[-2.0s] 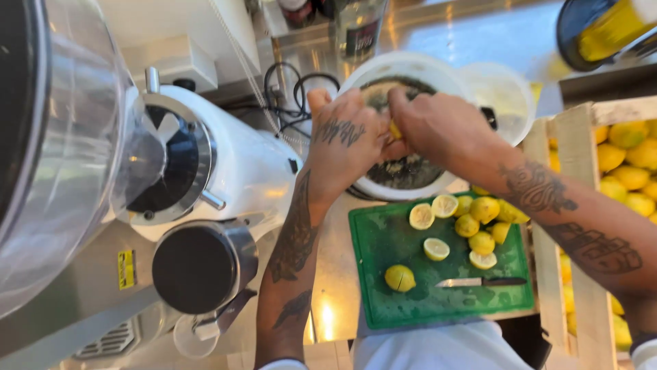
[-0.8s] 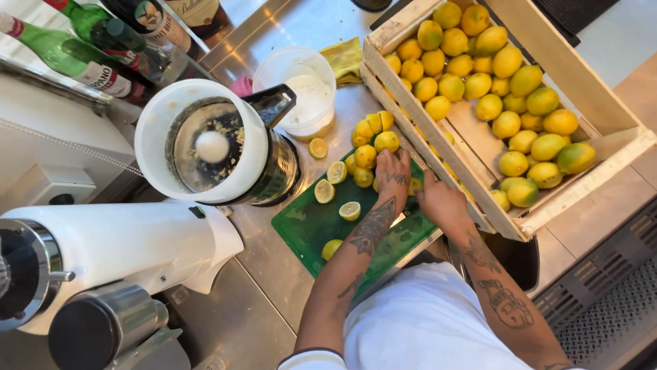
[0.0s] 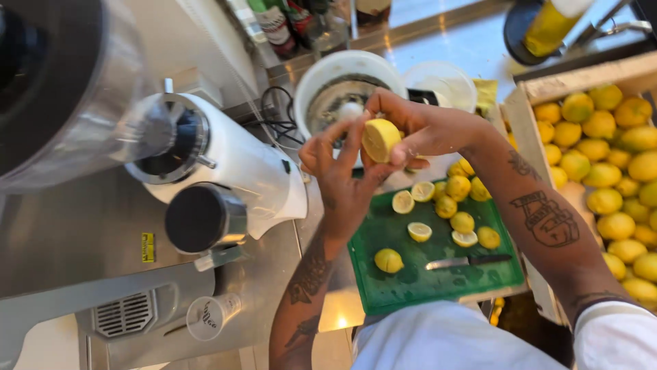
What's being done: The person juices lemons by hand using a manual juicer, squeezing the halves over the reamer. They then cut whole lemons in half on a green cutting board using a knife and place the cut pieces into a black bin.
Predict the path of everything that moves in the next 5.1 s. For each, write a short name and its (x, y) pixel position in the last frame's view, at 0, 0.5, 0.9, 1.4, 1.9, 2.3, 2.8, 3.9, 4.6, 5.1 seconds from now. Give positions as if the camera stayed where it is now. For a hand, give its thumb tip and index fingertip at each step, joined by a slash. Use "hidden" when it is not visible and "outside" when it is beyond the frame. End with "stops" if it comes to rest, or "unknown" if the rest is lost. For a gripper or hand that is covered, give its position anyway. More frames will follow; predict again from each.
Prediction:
lemon half: (381, 141) (347, 110) (341, 109) (344, 109) (340, 113) (409, 149) hidden hidden hidden hidden
lemon half: (419, 231) (419, 231) (419, 231) (419, 231) (419, 231) (419, 231) (419, 231) (351, 105) stops
left hand: (396, 169)/(360, 119) (340, 108)/(337, 101) (330, 113)/(329, 120) (332, 98)/(324, 104) (338, 95)/(326, 109) (380, 206)/(370, 183) (402, 272)/(396, 245) (337, 110)/(335, 102) (335, 106)/(328, 110) (328, 96)/(320, 110)
right hand: (394, 160)/(365, 124) (346, 133)/(344, 96) (339, 124)/(345, 103) (342, 126)/(345, 103) (341, 128)/(350, 110) (395, 162)/(419, 145) (412, 245)/(437, 248) (340, 128)/(342, 88) (337, 126)/(344, 92) (346, 124)/(351, 99)

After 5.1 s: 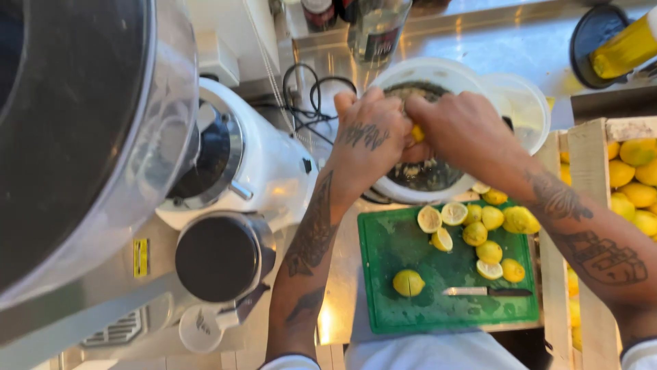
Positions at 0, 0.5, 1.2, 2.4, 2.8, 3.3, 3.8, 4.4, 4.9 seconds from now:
lemon half: (417, 134) (410, 142) (477, 248) hidden (457, 263) stops
lemon half: (416, 283) (416, 283) (416, 283) (435, 272) (500, 255) (430, 126) (410, 131) (410, 134) (413, 139)
lemon half: (401, 283) (401, 283) (408, 292) (416, 273) (406, 260) stops
left hand: (406, 125)/(391, 140) (409, 130)/(391, 154) (441, 325)/(431, 273) (431, 311)/(438, 270) (413, 290)/(421, 250) (403, 245)/(402, 231) (409, 147)/(409, 146) (419, 127)/(384, 155) (419, 127)/(389, 148)
right hand: (407, 151)/(419, 122) (396, 146)/(418, 123) (474, 269)/(504, 262) (434, 295)/(422, 275) (541, 266)/(481, 263) (424, 172)/(466, 123) (399, 169)/(418, 127) (398, 163)/(412, 124) (404, 159)/(425, 126)

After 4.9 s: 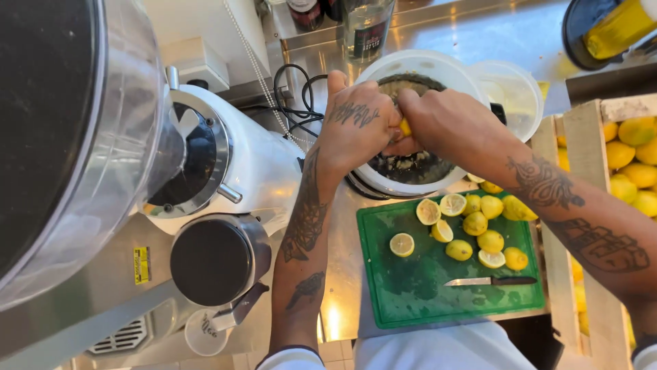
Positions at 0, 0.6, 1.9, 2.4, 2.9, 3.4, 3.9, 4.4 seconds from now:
lemon half: (406, 126) (501, 215) hidden hidden hidden hidden hidden hidden
lemon half: (401, 245) (401, 245) (402, 119) (397, 128) (397, 129) (402, 128) (404, 129) hidden
left hand: (408, 113)/(378, 136) (440, 265)/(435, 238) (408, 133)/(403, 108) (402, 121)/(395, 120) (393, 132)/(388, 121) (392, 123)/(388, 122) (398, 124)/(391, 129) (386, 116)/(379, 131)
right hand: (395, 146)/(415, 112) (474, 215)/(507, 203) (391, 149)/(410, 99) (403, 139)/(410, 105) (406, 136)/(417, 108) (403, 140)/(415, 114) (398, 141)/(416, 112) (388, 129)/(413, 115)

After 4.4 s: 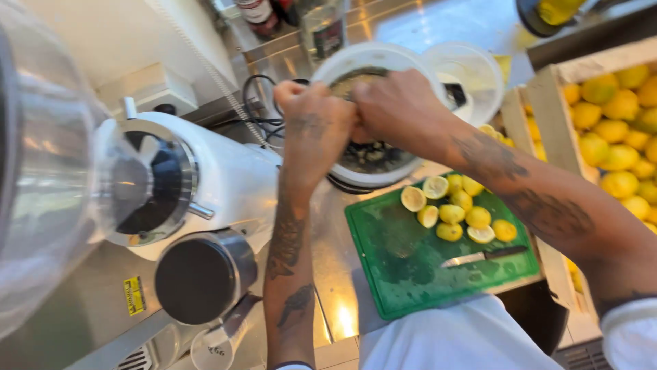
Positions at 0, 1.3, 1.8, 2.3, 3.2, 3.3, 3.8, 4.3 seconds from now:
handful of squeezed lemon rinds: (425, 201) (446, 209) (418, 199) (569, 345) hidden hidden hidden hidden
handful of squeezed lemon rinds: (466, 215) (482, 213) (478, 210) (603, 357) hidden hidden hidden hidden
handful of squeezed lemon rinds: hidden (461, 184) (461, 184) (461, 184) (461, 184) (461, 179) (465, 162) (503, 341)
handful of squeezed lemon rinds: hidden (497, 178) (497, 178) (497, 178) (497, 178) (497, 164) (506, 195) outside
left hand: (346, 113)/(343, 128) (462, 226)/(459, 209) (430, 213)/(422, 194) (583, 353)/(571, 319) (486, 230)/(478, 193) (481, 216)/(494, 182) (477, 179)/(503, 169) (563, 359)/(556, 354)
right hand: (353, 125)/(375, 107) (485, 229)/(489, 208) (477, 224)/(478, 209) (602, 369)/(622, 352) (512, 217)/(519, 191) (508, 179)/(504, 169) (516, 214)/(525, 198) outside

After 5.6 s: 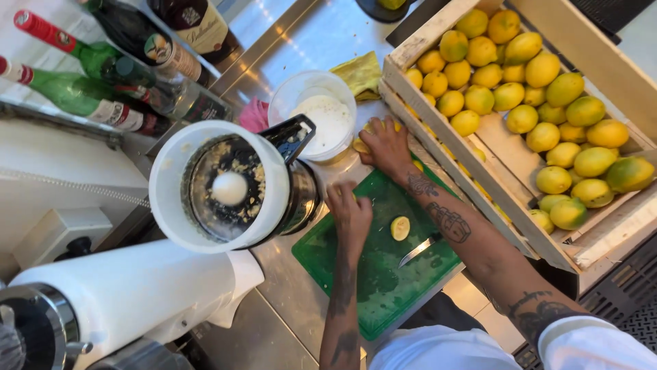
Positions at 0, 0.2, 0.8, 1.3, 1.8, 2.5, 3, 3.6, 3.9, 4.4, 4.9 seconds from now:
black-handled knife: (425, 245) (425, 245) (425, 245) (425, 245) (425, 245) (425, 245) (426, 243) (428, 241) (443, 223) (413, 223) (405, 218)
lemon half: (399, 228) (399, 228) (514, 285) hidden hidden hidden hidden hidden hidden hidden hidden
handful of squeezed lemon rinds: (372, 139) (380, 132) (618, 301) hidden hidden hidden hidden hidden hidden hidden hidden
lemon half: (346, 179) (346, 179) (346, 179) (346, 179) (332, 185) outside hidden hidden hidden hidden hidden
lemon half: (417, 165) (417, 165) (417, 165) (417, 165) (410, 201) (599, 276) hidden hidden hidden hidden hidden
yellow-green lemon: hidden hidden hidden hidden hidden hidden (601, 159) (369, 214) (395, 218) (398, 216) (400, 216)
left hand: (361, 201)/(355, 185) (419, 249)/(391, 211) (555, 314)/(538, 282) (456, 261)/(445, 249) (336, 191)/(332, 180) outside outside (388, 232)/(361, 218) (406, 238)/(387, 222) (406, 236)/(391, 219) (407, 235)/(393, 219)
right hand: (364, 155)/(365, 138) (375, 143)/(374, 136) (638, 312)/outside (503, 305)/(503, 303) (422, 214)/(412, 198) (636, 277)/(652, 257) outside (449, 240)/(442, 232) (463, 255)/(467, 250) (427, 247)/(438, 251) (423, 241)/(425, 241)

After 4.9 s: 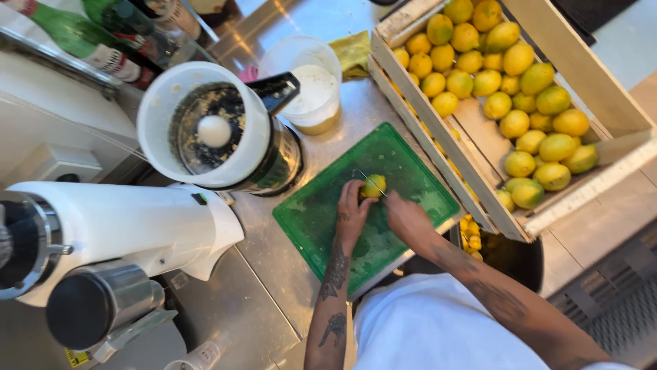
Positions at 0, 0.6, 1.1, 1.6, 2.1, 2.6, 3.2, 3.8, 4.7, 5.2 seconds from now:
black-handled knife: (379, 189) (427, 222) (413, 209) (397, 195) (364, 210) (357, 207) (344, 198) (369, 202) (413, 209) (377, 206)
yellow-green lemon: (374, 186) (362, 171) stops
yellow lemon: hidden hidden (537, 151) (349, 203) (345, 202) (346, 202) (345, 198) (326, 182) stops
yellow lemon: hidden hidden hidden hidden hidden hidden hidden (530, 157) (373, 209) (366, 203)
left hand: (376, 199)/(364, 183) (494, 152)/(492, 142) (582, 159)/(561, 133) (359, 216)/(340, 203) (350, 213)/(333, 200) (350, 212)/(335, 198) (352, 209)/(336, 198) (529, 158)/(541, 155) (383, 221)/(359, 200) (371, 217)/(357, 202)
right hand: (390, 206)/(393, 208) (435, 230)/(442, 235) (460, 247)/(459, 251) (415, 220)/(412, 207) (392, 234)/(373, 222) (381, 231)/(364, 219) (370, 221)/(353, 210) (474, 243)/(472, 236) (432, 230)/(437, 236) (388, 226)/(397, 230)

